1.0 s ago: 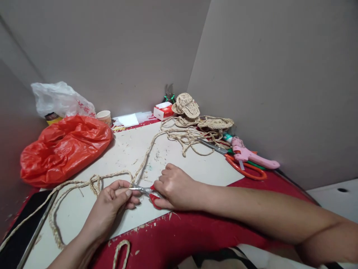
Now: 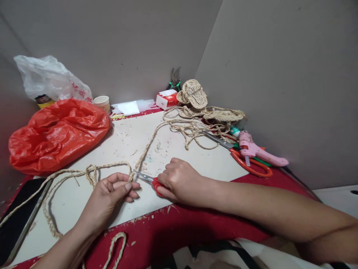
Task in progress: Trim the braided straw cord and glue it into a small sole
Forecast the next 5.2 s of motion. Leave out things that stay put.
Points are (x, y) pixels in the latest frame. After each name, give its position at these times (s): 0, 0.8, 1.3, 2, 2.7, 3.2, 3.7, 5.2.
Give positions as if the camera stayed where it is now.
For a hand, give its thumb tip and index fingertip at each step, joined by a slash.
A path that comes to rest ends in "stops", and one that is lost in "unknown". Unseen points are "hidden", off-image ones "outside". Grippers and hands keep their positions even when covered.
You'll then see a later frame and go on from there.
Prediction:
small red-handled scissors: (152, 182) (149, 178) (151, 183) (152, 183) (162, 155) (187, 120) (205, 112) (159, 151)
long braided straw cord: (131, 176) (133, 174) (133, 173) (134, 174) (136, 175) (153, 178) (202, 161) (148, 145)
left hand: (133, 182)/(131, 181) (133, 176)/(132, 178) (132, 175)/(134, 181) (135, 179)/(136, 184) (134, 181)/(135, 176) (146, 195)/(143, 188) unknown
right hand: (157, 185)/(166, 186) (156, 185)/(163, 182) (159, 190)/(165, 182) (161, 190)/(166, 186) (156, 160)/(170, 169) (182, 114)/(180, 127) (206, 110)/(185, 125) (164, 158)/(169, 153)

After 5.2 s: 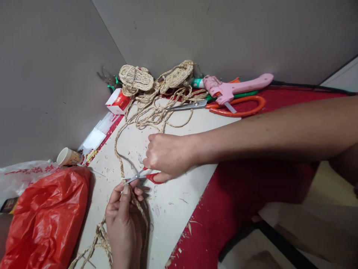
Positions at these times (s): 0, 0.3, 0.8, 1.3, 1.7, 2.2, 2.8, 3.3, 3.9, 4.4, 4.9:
small red-handled scissors: (144, 175) (143, 173) (143, 172) (143, 173) (143, 173) (143, 170) (145, 173) (136, 155) (137, 190) (149, 208) (130, 163)
long braided straw cord: (125, 185) (127, 184) (126, 182) (129, 181) (130, 183) (126, 182) (125, 185) (143, 183) (127, 189) (124, 247) (143, 196)
left hand: (129, 186)/(128, 184) (130, 185)/(131, 184) (128, 185)/(129, 183) (132, 185)/(130, 180) (132, 187)/(130, 180) (127, 185)/(124, 181) (126, 187)/(121, 179) (143, 197)/(140, 182) (113, 198)/(128, 181) (86, 202)/(93, 191) (143, 194)/(151, 191)
right hand: (153, 179)/(156, 166) (153, 177)/(156, 166) (152, 174)/(156, 169) (152, 174)/(157, 169) (153, 178)/(158, 169) (151, 173)/(156, 165) (153, 176)/(155, 164) (132, 167)/(149, 164) (133, 226)/(143, 200) (152, 240)/(145, 213) (123, 186)/(129, 172)

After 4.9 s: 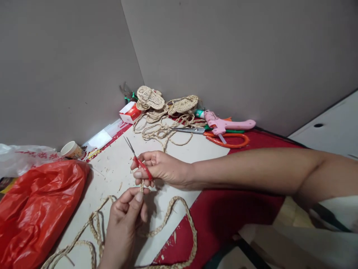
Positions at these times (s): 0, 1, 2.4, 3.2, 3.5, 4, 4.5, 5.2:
small red-handled scissors: (138, 162) (144, 149) (151, 181) (151, 182) (151, 181) (149, 181) (145, 163) (145, 157)
long braided straw cord: (142, 193) (129, 183) (131, 230) (131, 232) (129, 233) (129, 233) (127, 231) (130, 228)
left hand: (142, 191)/(148, 192) (129, 187)/(132, 183) (128, 185)/(127, 185) (130, 187)/(130, 188) (128, 185)/(129, 188) (127, 185)/(128, 189) (118, 183)/(126, 181) (121, 184)/(132, 183)
right hand: (132, 178)/(134, 170) (135, 162)/(140, 158) (155, 186)/(161, 179) (155, 185)/(163, 179) (155, 184)/(162, 181) (154, 184)/(164, 182) (141, 175)/(160, 171) (136, 170)/(155, 170)

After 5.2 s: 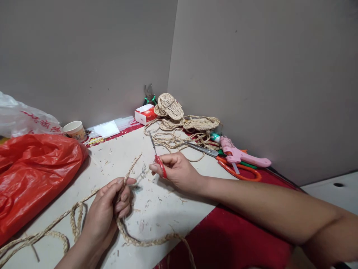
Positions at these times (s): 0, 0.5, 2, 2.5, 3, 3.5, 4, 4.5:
small red-handled scissors: (158, 158) (152, 169) (152, 190) (197, 122) (219, 140) stops
long braided straw cord: (123, 230) (122, 226) hidden (153, 225) (145, 222) (138, 220) (132, 218) (144, 219)
right hand: (149, 168)/(166, 176) (147, 181)/(160, 183) (149, 202)/(152, 203) (193, 126)/(194, 126) (194, 104)/(191, 106) (191, 132)/(187, 130) (211, 146)/(205, 141) (165, 158)/(156, 151)

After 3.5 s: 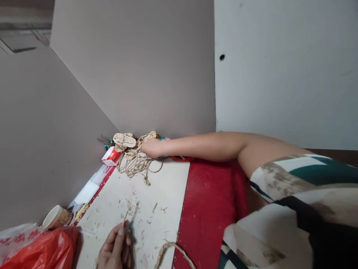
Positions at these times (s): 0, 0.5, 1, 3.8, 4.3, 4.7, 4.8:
long braided straw cord: (154, 261) (150, 265) (155, 253) outside outside outside outside
right hand: (148, 153)/(146, 153) (164, 154)/(160, 153) (139, 187)/(131, 187) outside unknown

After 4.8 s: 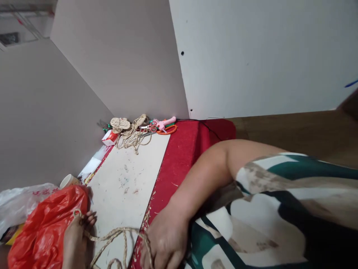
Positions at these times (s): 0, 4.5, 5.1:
pink hot glue gun: (163, 123) (127, 123) (130, 118)

